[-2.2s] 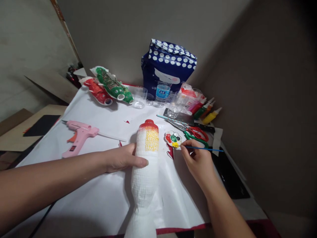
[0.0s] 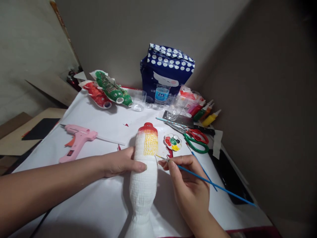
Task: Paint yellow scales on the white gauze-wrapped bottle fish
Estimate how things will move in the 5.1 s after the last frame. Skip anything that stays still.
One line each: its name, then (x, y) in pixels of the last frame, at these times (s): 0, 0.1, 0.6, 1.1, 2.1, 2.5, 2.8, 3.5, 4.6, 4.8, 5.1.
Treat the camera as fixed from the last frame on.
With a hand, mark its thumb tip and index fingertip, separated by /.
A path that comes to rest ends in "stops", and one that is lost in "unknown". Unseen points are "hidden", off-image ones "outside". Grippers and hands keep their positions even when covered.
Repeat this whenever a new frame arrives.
long blue paintbrush: (206, 180) (205, 180) (203, 179) (202, 179) (233, 164) (206, 145) (208, 145) (200, 146) (205, 177) (204, 178) (202, 177)
left hand: (149, 170)/(157, 162) (149, 170)/(157, 162) (149, 172)/(160, 159) (148, 170)/(162, 158) (146, 166)/(156, 147) (147, 166)/(156, 146) (148, 164)/(155, 146) (148, 164)/(156, 151) (146, 166)/(158, 155) stops
right hand: (169, 162)/(169, 165) (169, 162)/(169, 165) (168, 162)/(167, 165) (167, 163)/(166, 167) (192, 147)/(191, 152) (183, 140)/(184, 145) (186, 142)/(187, 146) (183, 147)/(184, 149) (173, 162)/(173, 165) (171, 163)/(172, 164) (171, 161)/(171, 163)

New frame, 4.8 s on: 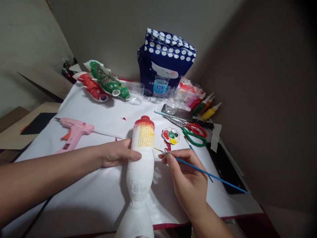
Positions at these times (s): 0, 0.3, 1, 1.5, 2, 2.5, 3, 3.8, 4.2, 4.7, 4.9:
long blue paintbrush: (200, 170) (197, 169) (198, 167) (198, 167) (197, 167) (197, 167) (220, 164) (198, 143) (213, 168) (200, 168) (200, 167)
left hand: (142, 159)/(155, 149) (142, 160)/(154, 149) (142, 160)/(154, 150) (141, 160)/(153, 150) (142, 160)/(155, 150) (142, 160)/(154, 149) (144, 161)/(153, 146) (146, 164)/(155, 142) (147, 164)/(155, 144) (147, 164)/(157, 146) (147, 164)/(157, 146)
right hand: (168, 155)/(168, 157) (167, 153)/(167, 155) (167, 152)/(167, 156) (167, 153)/(167, 157) (166, 152)/(166, 156) (166, 153)/(166, 158) (186, 144)/(186, 147) (181, 141)/(181, 144) (177, 152)/(176, 155) (169, 153)/(168, 158) (169, 154)/(167, 159)

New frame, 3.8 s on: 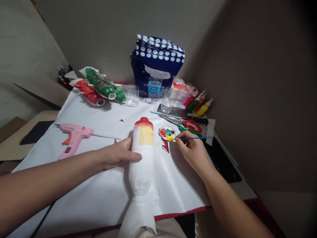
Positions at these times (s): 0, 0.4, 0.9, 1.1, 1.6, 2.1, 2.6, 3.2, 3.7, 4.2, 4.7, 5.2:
long blue paintbrush: (192, 138) (203, 157) (192, 158) (191, 158) (192, 158) (195, 159) (211, 139) (192, 137) (206, 154) (190, 155) stops
right hand: (176, 137)/(177, 140) (171, 147)/(170, 150) (164, 148)/(163, 152) (164, 149)/(162, 154) (164, 147)/(164, 152) (165, 148)/(166, 152) (182, 133)/(184, 136) (176, 137)/(177, 139) (174, 143)/(174, 147) (163, 147)/(164, 150) stops

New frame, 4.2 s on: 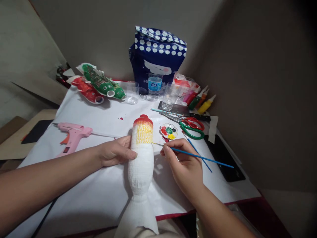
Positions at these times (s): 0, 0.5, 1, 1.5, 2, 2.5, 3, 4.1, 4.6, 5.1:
long blue paintbrush: (193, 155) (193, 155) (192, 155) (195, 157) (219, 140) (196, 138) (203, 140) (192, 161) (192, 160) (204, 158)
left hand: (138, 158)/(155, 142) (138, 158)/(155, 141) (138, 158)/(155, 143) (139, 155)/(154, 142) (139, 159)/(154, 143) (137, 158)/(152, 149) stops
right hand: (165, 146)/(165, 149) (165, 147)/(165, 151) (164, 147)/(165, 150) (165, 148)/(165, 152) (184, 133)/(186, 136) (178, 137)/(178, 139) (179, 136)/(179, 140) (164, 150)/(166, 154) (165, 149)/(165, 152) (175, 143)/(176, 147)

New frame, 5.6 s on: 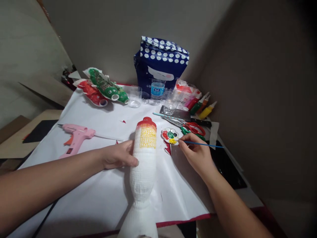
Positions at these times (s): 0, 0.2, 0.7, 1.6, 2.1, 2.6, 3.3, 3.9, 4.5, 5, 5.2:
long blue paintbrush: (198, 144) (197, 144) (204, 146) (200, 174) (204, 177) (204, 177) (205, 177) (205, 178) (204, 178) (203, 180) (204, 177)
left hand: (137, 167)/(155, 154) (136, 169)/(155, 154) (136, 172)/(153, 158) (144, 169)/(157, 158) (146, 168)/(157, 158) stops
right hand: (178, 140)/(180, 143) (178, 141)/(180, 144) (181, 139)/(182, 143) (162, 160)/(160, 161) stops

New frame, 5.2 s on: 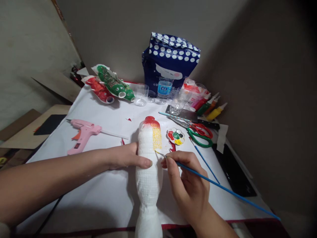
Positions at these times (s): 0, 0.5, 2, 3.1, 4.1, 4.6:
long blue paintbrush: (215, 184) (235, 143) (218, 175) (213, 176) stops
right hand: (169, 162)/(165, 162) (195, 134)/(196, 136) (174, 158)/(171, 158) (171, 157)/(168, 157) stops

